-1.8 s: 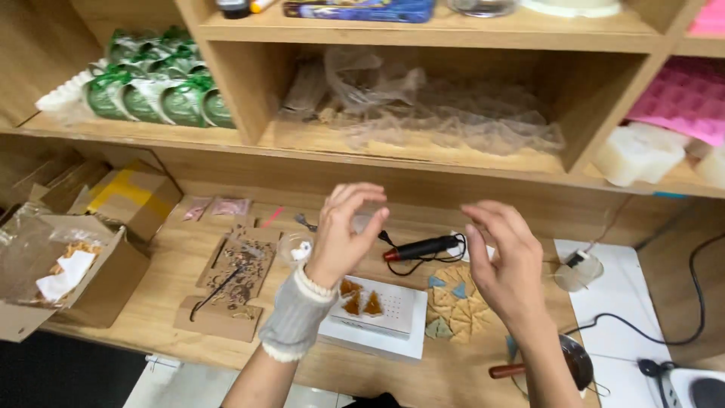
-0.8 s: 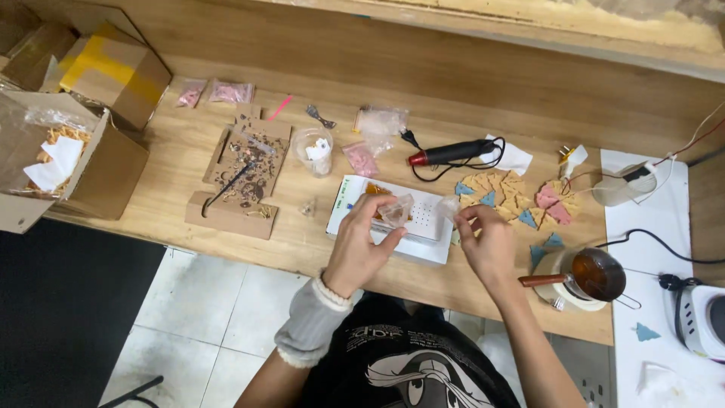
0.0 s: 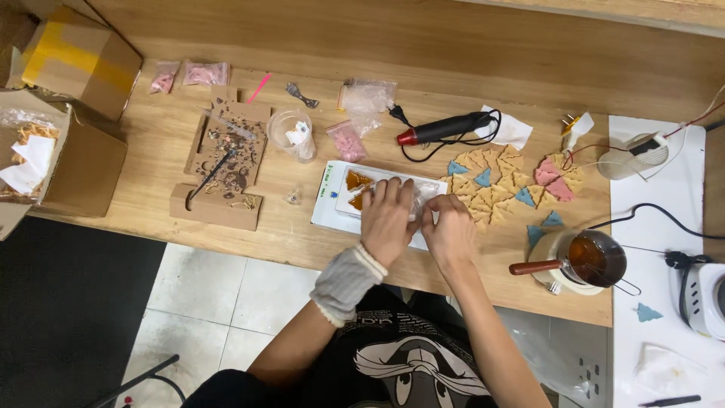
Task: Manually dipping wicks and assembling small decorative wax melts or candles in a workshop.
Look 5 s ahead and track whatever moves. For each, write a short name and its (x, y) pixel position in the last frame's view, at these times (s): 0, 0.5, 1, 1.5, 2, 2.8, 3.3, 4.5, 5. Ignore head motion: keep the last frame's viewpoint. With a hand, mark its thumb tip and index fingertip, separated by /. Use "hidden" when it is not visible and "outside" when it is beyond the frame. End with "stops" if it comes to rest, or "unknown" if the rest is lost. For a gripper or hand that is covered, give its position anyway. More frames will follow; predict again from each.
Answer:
amber wax-filled tree mold: (357, 179) (356, 188) (354, 187) (287, 204) (291, 235) (286, 229) stops
amber wax-filled tree mold: (356, 202) (356, 202) (356, 202) (356, 202) (356, 202) (356, 202) (360, 206) (270, 216) (265, 212)
empty clear plastic tree mold: (420, 197) (407, 205) stops
empty clear plastic tree mold: (432, 193) (418, 198) stops
left hand: (402, 213)/(403, 182) (345, 204)/(346, 173) (349, 203)/(347, 179) (293, 218)/(283, 199) (301, 242)/(287, 232) (260, 211)/(237, 206) (382, 231)/(366, 201) (281, 224)/(268, 210) (385, 224)/(368, 192)

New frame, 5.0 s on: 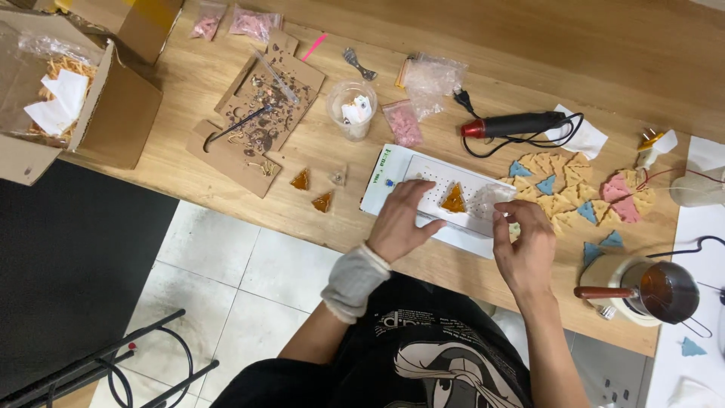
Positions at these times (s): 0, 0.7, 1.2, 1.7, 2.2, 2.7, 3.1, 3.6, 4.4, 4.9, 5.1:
amber wax-filled tree mold: (453, 199) (455, 198) (429, 189) (325, 157) (321, 158) (319, 151) stops
clear tree mold with wick: (339, 177) (339, 177) (339, 177) (339, 177) (339, 177) (362, 178) (382, 179) (409, 181) (571, 244) (622, 252) (635, 260)
empty clear plastic tree mold: (483, 203) (483, 203) (483, 203) (483, 203) (483, 203) (483, 203) (459, 195) (436, 174) stops
empty clear plastic tree mold: (497, 196) (497, 196) (497, 196) (497, 196) (497, 196) (497, 196) (479, 190) (452, 173) stops
wire-handled metal spoon: (689, 321) (689, 321) (689, 321) (689, 321) (689, 321) (689, 321) (689, 321) (689, 321) (676, 304) (705, 292) (706, 294)
left hand: (437, 217)/(423, 179) (451, 217)/(455, 180) (429, 207)/(424, 170) (335, 172)/(322, 141) (329, 173)/(317, 147) (351, 192)/(338, 171) (351, 186)/(338, 171) (418, 194)/(403, 171) (564, 253)/(571, 238) (624, 266)/(631, 241) (633, 268)/(642, 235)
right hand: (497, 214)/(497, 207) (476, 223)/(501, 185) (468, 223)/(484, 190) (471, 221)/(478, 192) (475, 224)/(482, 193) (473, 224)/(500, 186) (465, 214)/(471, 189) (521, 230)/(532, 207) (673, 295)/(661, 308) (707, 283)/(711, 283) (718, 289)/(715, 282)

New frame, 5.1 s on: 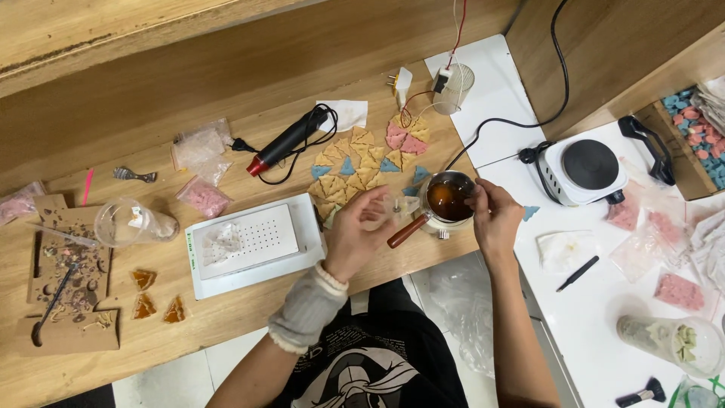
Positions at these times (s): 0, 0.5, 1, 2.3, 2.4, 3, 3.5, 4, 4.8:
clear tree mold with wick: (403, 207) (430, 191) (447, 182) (420, 189) (427, 186) (448, 183) (421, 184) (429, 186) (393, 189)
wire-handled metal spoon: (466, 198) (483, 190) (480, 168) (470, 187) (468, 181) (478, 166) (456, 195) (475, 183) (473, 191)
left hand: (393, 219)/(388, 188) (422, 204)/(425, 169) (445, 202)/(443, 165) (417, 203)/(413, 169) (422, 204)/(421, 169) (441, 201)/(439, 165) (418, 198)/(411, 166) (425, 202)/(419, 170) (391, 210)/(379, 175)
right hand: (477, 187)/(477, 180) (520, 173)/(515, 171) (503, 175)/(502, 164) (508, 178)/(504, 175) (509, 174)/(505, 170) (504, 183)/(506, 174) (473, 193)/(475, 185) (518, 181)/(513, 177) (529, 188)/(520, 187)

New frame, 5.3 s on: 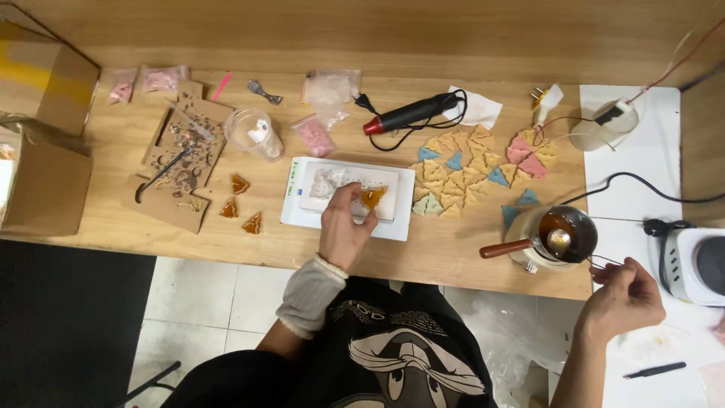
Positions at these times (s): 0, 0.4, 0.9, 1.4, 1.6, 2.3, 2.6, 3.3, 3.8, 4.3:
clear tree mold with wick: (373, 196) (366, 191) (363, 192) (369, 190) (370, 189) (335, 184) (272, 183) (268, 193) (265, 199) (265, 199)
left hand: (374, 214)/(359, 184) (372, 210)/(354, 187) (333, 201)/(317, 166) (373, 209)/(374, 165) (373, 210)/(378, 168) (341, 201)/(346, 158) (284, 196)/(283, 161) (274, 206)/(278, 176) (158, 79)/(151, 65) outside
right hand: (627, 267)/(618, 261) (623, 266)/(612, 262) (609, 270)/(621, 264) (438, 198)/(442, 181) (382, 215)/(390, 171) (377, 223)/(387, 173) (379, 226)/(389, 176) (381, 226)/(391, 176) (357, 152)/(364, 144) outside

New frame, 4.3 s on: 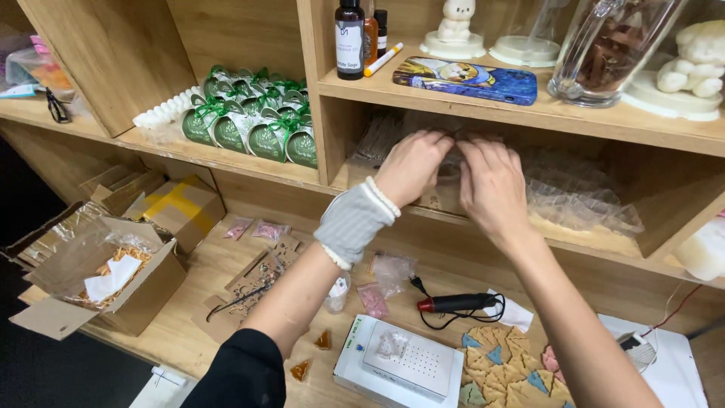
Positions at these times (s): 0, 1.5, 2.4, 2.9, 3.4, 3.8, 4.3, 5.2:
left hand: (430, 156)/(440, 142) (446, 144)/(442, 134) (428, 349)/(427, 341) (403, 354)/(390, 325) (417, 278)/(405, 251) (431, 145)/(435, 134) (418, 147)/(422, 141) (422, 136)/(430, 128)
right hand: (466, 167)/(465, 143) (453, 151)/(453, 135) (439, 342)/(436, 339) (447, 363)/(444, 349) (508, 312)/(512, 298) (457, 165)/(456, 150) (446, 168)/(454, 173) (451, 160)/(454, 157)

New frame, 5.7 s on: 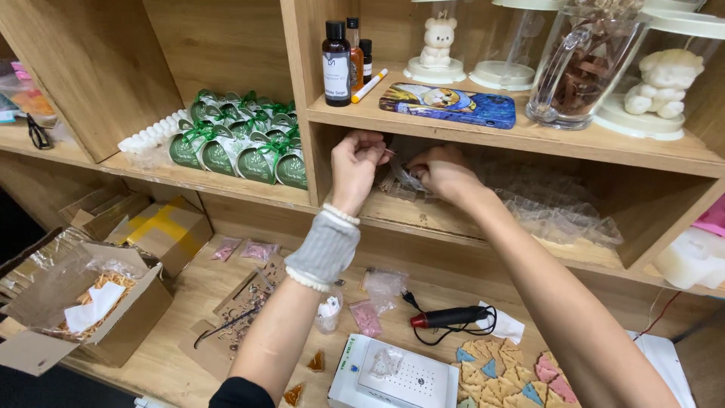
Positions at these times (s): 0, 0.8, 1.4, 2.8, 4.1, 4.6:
small metal wick tabs: hidden hidden hidden (427, 373) (433, 390) (433, 390)
short white wick: (386, 151) (385, 170) (390, 177) hidden hidden hidden
empty clear plastic tree mold: hidden hidden hidden hidden (513, 211) (452, 379)
left hand: (380, 145)/(383, 136) (379, 162)/(380, 157) (383, 173)/(383, 168) (419, 364)/(419, 357) (439, 261)/(438, 247) (404, 342)/(398, 315)
right hand: (418, 172)/(407, 166) (415, 182)/(404, 177) (449, 163)/(439, 151) (441, 375)/(437, 354) (515, 230)/(517, 224) (456, 389)/(462, 384)

